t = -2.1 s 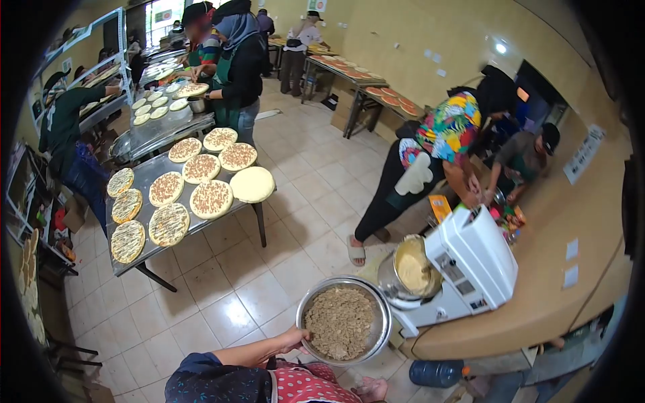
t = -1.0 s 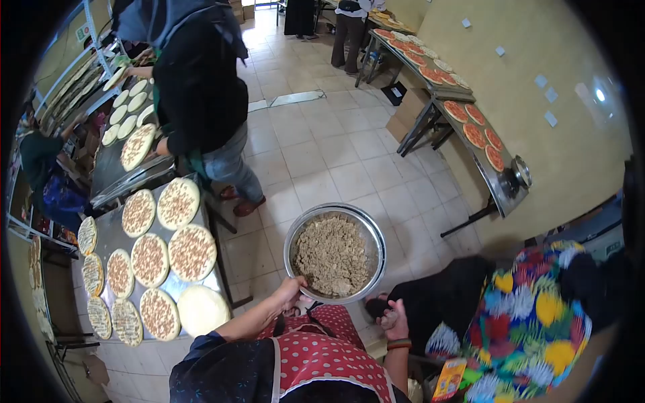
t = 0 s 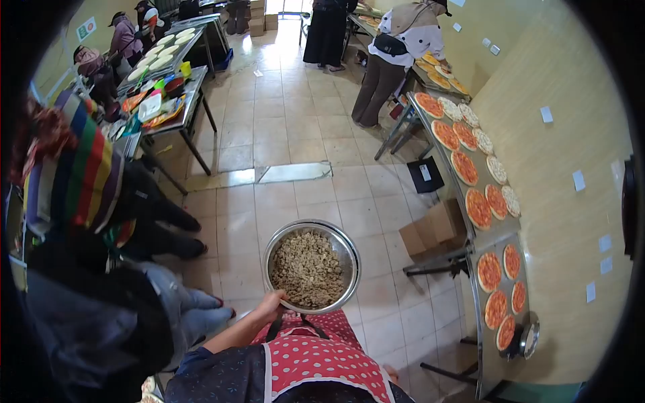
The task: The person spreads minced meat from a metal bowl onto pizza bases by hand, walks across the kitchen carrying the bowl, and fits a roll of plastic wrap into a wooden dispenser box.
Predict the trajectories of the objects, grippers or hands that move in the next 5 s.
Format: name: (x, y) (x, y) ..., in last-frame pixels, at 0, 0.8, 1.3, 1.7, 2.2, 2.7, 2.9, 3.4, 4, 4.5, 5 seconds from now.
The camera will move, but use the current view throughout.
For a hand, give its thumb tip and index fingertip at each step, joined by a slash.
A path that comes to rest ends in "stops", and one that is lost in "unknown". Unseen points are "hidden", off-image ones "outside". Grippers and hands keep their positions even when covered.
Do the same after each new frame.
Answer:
metal bowl of minced meat: (312, 267) (315, 106) (321, 66) (328, 50) (346, 52) (362, 70) (365, 78) (368, 100) (370, 111) stops
phone in pink flip case: hidden hidden hidden hidden (388, 64) (389, 79) (390, 85) (391, 98) (390, 109) (393, 115) (397, 127)
left hand: (285, 294)/(288, 295) (303, 111)/(306, 115) (312, 67)/(313, 69) (320, 49)/(321, 50) (337, 46)/(337, 49) (354, 62)/(351, 64) (357, 70)/(356, 73) (361, 94)/(360, 94) (362, 104)/(362, 106) (366, 106)/(364, 109) (384, 105)/(388, 103)
right hand: (378, 362)/(383, 367) (371, 128)/(370, 132) (368, 115)/(367, 117) (351, 60)/(353, 60) (365, 68)/(372, 70) (373, 76)/(377, 79) (371, 83)/(374, 82) (386, 103)/(389, 105) (387, 108)/(395, 116) (390, 116)/(397, 120) (395, 128)/(400, 133)

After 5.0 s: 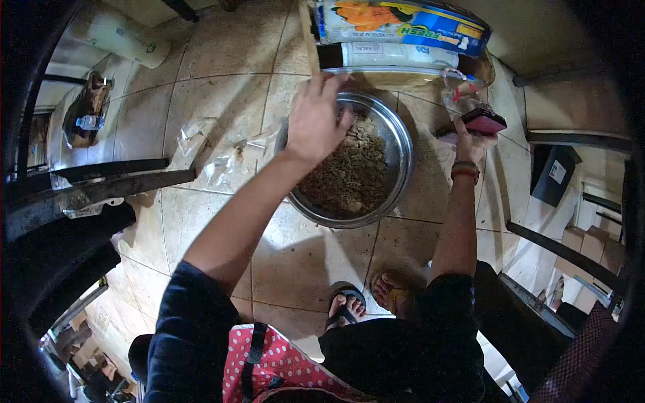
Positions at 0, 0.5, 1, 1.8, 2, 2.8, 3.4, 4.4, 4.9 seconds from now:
phone in pink flip case: (478, 123) (492, 119) (479, 125) (464, 116) (465, 116) (456, 104) stops
roll of plastic wrap: (399, 56) (399, 56) (369, 74) (365, 76) stops
wooden dispenser box: (397, 57) (400, 60) (372, 75) stops
left hand: (343, 106)/(338, 74) (347, 79)/(349, 63) (297, 86)/(306, 79) (318, 74)/(299, 87) (315, 75)/(299, 87) (309, 78)/(295, 79) (309, 72)/(291, 75) (315, 65)/(291, 64) (319, 72)/(294, 69)
right hand: (456, 115)/(487, 122) (472, 114)/(491, 113) (451, 127)/(482, 125) (430, 120)/(484, 125) (435, 118)/(485, 122) (424, 81)/(424, 79) (418, 85)/(415, 79) (419, 83)/(410, 67) (421, 83)/(418, 73)

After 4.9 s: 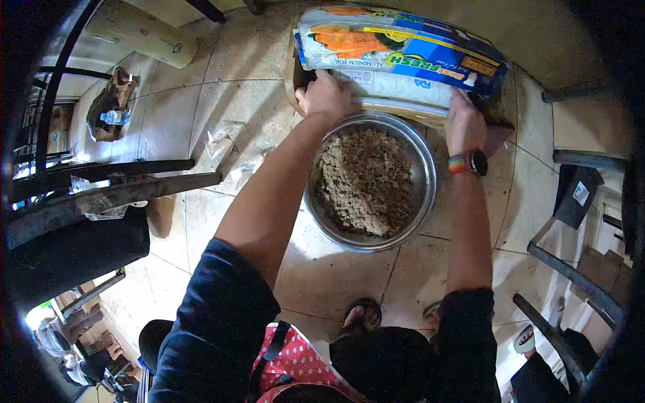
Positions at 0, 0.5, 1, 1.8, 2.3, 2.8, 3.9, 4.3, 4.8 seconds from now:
right hand: (454, 100)/(450, 89) (448, 105)/(454, 102) (452, 91)/(453, 87) (446, 95)/(441, 88) (446, 100)/(445, 95) (448, 99)/(431, 99) (482, 100)/(484, 95) (457, 69)/(463, 29) (464, 78)/(444, 18)

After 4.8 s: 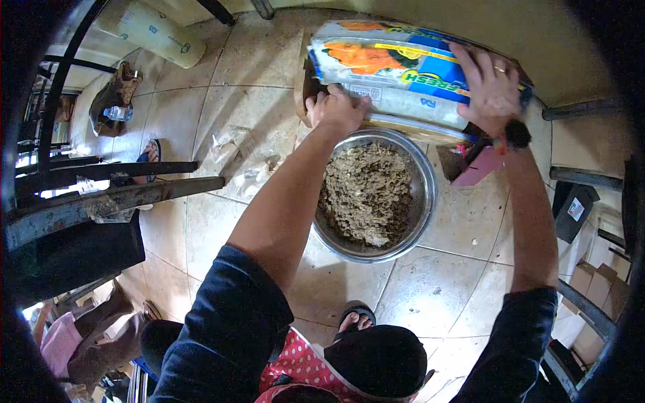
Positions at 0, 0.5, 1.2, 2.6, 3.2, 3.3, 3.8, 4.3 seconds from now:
blue aluminum foil box: (416, 64) (563, 190) (484, 263) stops
roll of plastic wrap: (405, 105) (405, 98) (405, 92) stops
left hand: (366, 102)/(333, 93) (359, 98)/(334, 95) (358, 70)/(344, 81) (368, 81)/(331, 79) stops
right hand: (469, 101)/(456, 43) (544, 240)/(580, 237) (504, 183)/(508, 171) (462, 97)/(462, 94) (454, 90)/(454, 84) (454, 89)/(454, 83) (461, 86)/(462, 84) (463, 87)/(465, 86)

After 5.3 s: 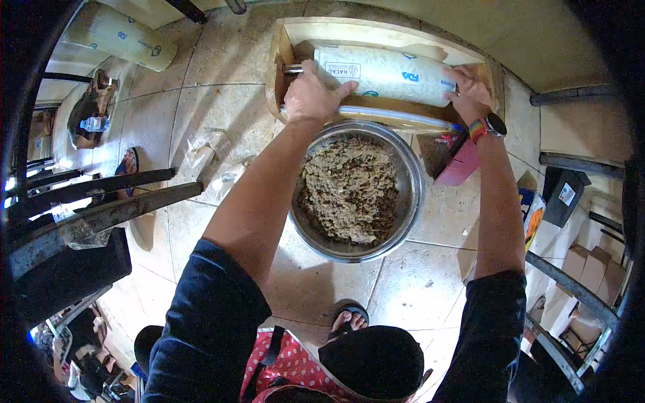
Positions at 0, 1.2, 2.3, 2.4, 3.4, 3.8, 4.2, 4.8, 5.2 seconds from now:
left hand: (354, 87)/(313, 74) (359, 81)/(347, 53) (343, 89)/(309, 79) (339, 92)/(312, 80) (327, 81)/(310, 80) (324, 79)/(311, 80) (329, 87)/(316, 81) (349, 98)/(314, 63) (349, 98)/(325, 57)
right hand: (450, 90)/(449, 74) (389, 99)/(398, 80) (362, 71)/(366, 56) (354, 65)/(361, 52) (354, 71)/(346, 52) (365, 66)/(356, 55) (371, 53)/(367, 47) (361, 91)/(367, 54) (400, 103)/(388, 97)

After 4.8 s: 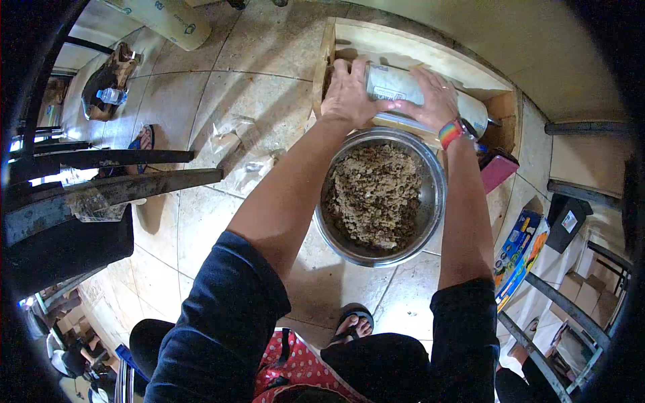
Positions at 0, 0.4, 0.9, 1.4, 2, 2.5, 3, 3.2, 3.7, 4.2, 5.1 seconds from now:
left hand: (392, 106)/(361, 67) (392, 106)/(374, 63) (398, 107)/(372, 61) (401, 110)/(369, 57) (399, 105)/(373, 61) unknown
right hand: (402, 101)/(413, 67) (439, 119)/(429, 111) (444, 123)/(439, 110) (429, 124)/(434, 111) (435, 127)/(440, 107) (471, 122)/(475, 116) (460, 128)/(471, 116) (452, 131)/(467, 118) (454, 129)/(463, 115) (465, 133)/(466, 123) (460, 115)/(462, 119)

